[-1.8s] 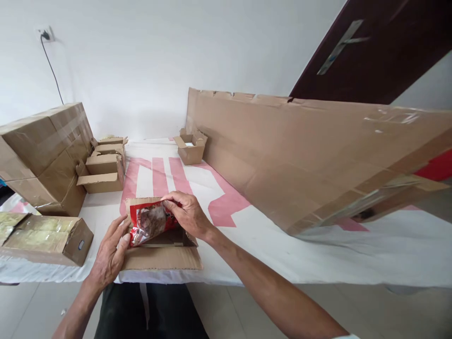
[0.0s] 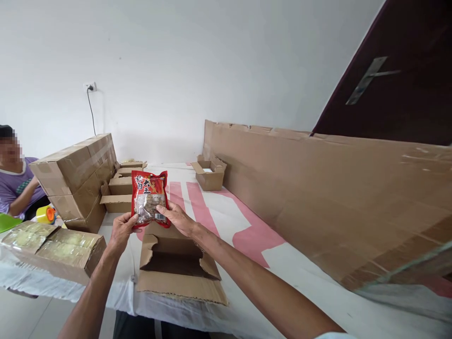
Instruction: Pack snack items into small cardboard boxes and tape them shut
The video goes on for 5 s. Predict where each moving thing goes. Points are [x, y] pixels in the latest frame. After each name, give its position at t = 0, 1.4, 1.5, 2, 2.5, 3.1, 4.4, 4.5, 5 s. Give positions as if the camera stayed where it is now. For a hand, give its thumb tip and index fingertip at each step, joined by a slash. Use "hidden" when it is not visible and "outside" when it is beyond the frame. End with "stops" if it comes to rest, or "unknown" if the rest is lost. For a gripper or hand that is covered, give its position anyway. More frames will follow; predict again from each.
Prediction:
left hand: [141, 214]/[143, 216] [148, 222]/[146, 220] [149, 223]/[147, 217] [148, 218]/[145, 208] [147, 222]/[145, 215] [147, 220]/[144, 213] [143, 220]/[141, 212] stops
right hand: [156, 206]/[151, 203] [155, 213]/[154, 210] [155, 212]/[154, 210] [153, 208]/[152, 203] [154, 215]/[153, 209] [154, 213]/[153, 207] [150, 213]/[150, 206] [150, 212]/[150, 204] [152, 216]/[149, 206]

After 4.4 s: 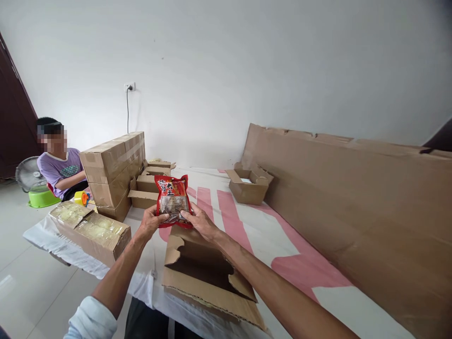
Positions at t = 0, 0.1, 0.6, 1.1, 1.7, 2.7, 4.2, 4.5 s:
red snack packet: [173, 201] [173, 199] [174, 201] [172, 202] [175, 194] [147, 208] [147, 201] [150, 193]
open small cardboard box: [205, 273] [205, 273] [205, 273] [205, 273] [205, 273] [200, 268] stops
small cardboard box with torn flaps: [144, 191] [144, 191] [144, 191] [144, 191] [144, 191] [144, 191] [150, 183] [152, 179]
left hand: [172, 216]/[169, 209] [172, 215]/[170, 207] [172, 217]/[170, 209] [173, 218]/[170, 210] [177, 210]/[174, 203] [149, 207]/[150, 206] [153, 205]/[150, 201] [156, 197]/[153, 193]
right hand: [179, 211]/[178, 204] [180, 210]/[179, 202] [181, 214]/[178, 204] [180, 215]/[178, 206] [184, 211]/[180, 204] [235, 240]/[231, 246] [227, 247]/[224, 254] [226, 248]/[223, 255]

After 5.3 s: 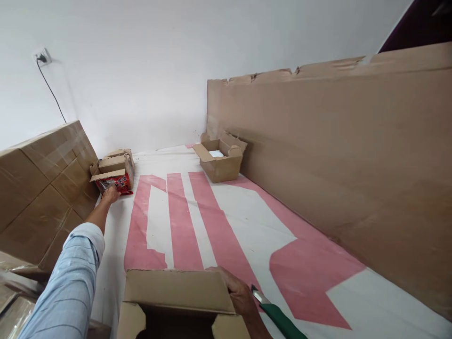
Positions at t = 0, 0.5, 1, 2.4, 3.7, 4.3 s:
open small cardboard box: [180, 311] [183, 320] [187, 333] outside outside [126, 256]

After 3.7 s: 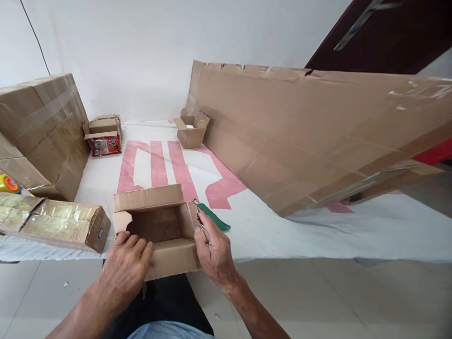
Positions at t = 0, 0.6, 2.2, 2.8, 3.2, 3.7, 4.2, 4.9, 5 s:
open small cardboard box: [157, 229] [128, 170] [104, 158] stops
tape-covered small cardboard box: [69, 224] [69, 224] [78, 225] [82, 221] [83, 208] [92, 211] [112, 214] [108, 218] [102, 219]
left hand: [147, 257]/[150, 251] [115, 190]/[121, 192] [69, 233]/[78, 199] [65, 234]/[83, 201] [70, 222]/[77, 185] [90, 224]/[95, 193] [110, 222]/[112, 201] [98, 232]/[103, 216] [88, 244]/[91, 238]
right hand: [198, 227]/[191, 207] [194, 218]/[189, 208] [181, 227]/[178, 224] [182, 228]/[178, 225] [95, 298]/[94, 281] [103, 311]/[101, 293] [100, 324]/[95, 314] [107, 310]/[108, 313] [104, 308]/[104, 313]

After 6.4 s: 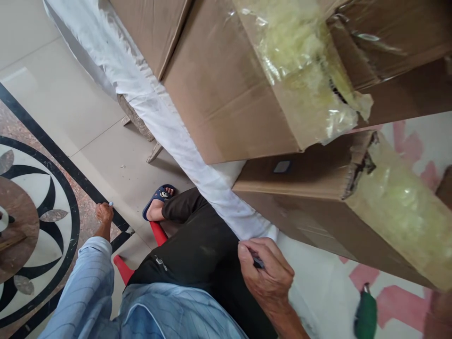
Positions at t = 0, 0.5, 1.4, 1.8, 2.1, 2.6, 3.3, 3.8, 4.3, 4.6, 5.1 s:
tape-covered small cardboard box: [360, 202] [360, 202] [360, 202] [360, 202] [360, 202] [360, 202] [360, 202] [360, 202] [360, 202] [360, 202] [390, 182]
small light-blue piece: [111, 204] [116, 203] outside outside hidden hidden hidden hidden hidden hidden hidden
left hand: [114, 206]/[109, 204] [122, 204]/[119, 205] [281, 331]/outside outside outside unknown
right hand: [242, 243]/[237, 247] [241, 246]/[235, 246] [296, 331]/[270, 325] outside outside [306, 283]/[288, 287] [285, 264]/[270, 271] [286, 264]/[270, 271] [291, 266]/[277, 272] [293, 266]/[280, 271] [319, 277]/[305, 280]

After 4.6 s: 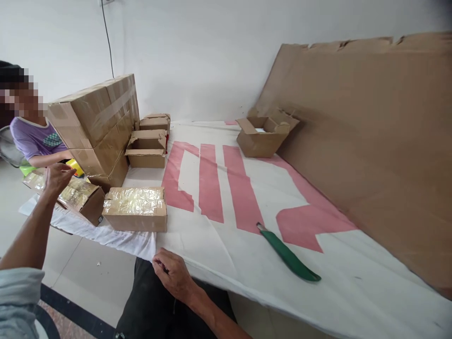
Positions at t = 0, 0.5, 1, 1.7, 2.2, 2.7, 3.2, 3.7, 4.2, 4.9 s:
tape-covered small cardboard box: [135, 208] [138, 207] [165, 216] [183, 222] [186, 227] [187, 230] [186, 229] [186, 230] [185, 230] [184, 233]
green utility knife: [287, 255] [287, 255] [287, 255] [287, 255] [287, 255] [287, 255] [287, 255] [287, 255] [278, 246] [193, 222]
left hand: [78, 168]/[73, 172] [121, 216]/[126, 190] [144, 232]/[150, 197] [145, 226]/[142, 218] [150, 226]/[148, 223] [155, 229]/[158, 227] [154, 234]/[161, 224] [155, 231]/[161, 218] [156, 233]/[161, 219] [154, 238]/[161, 223]
right hand: [155, 261]/[153, 270] [160, 259]/[155, 265] [193, 245]/[191, 233] [210, 232]/[210, 218] [214, 242]/[216, 228] [215, 248]/[221, 234] [222, 251]/[223, 236] [255, 249]/[255, 237] [278, 252]/[284, 255] [190, 224]/[184, 227]

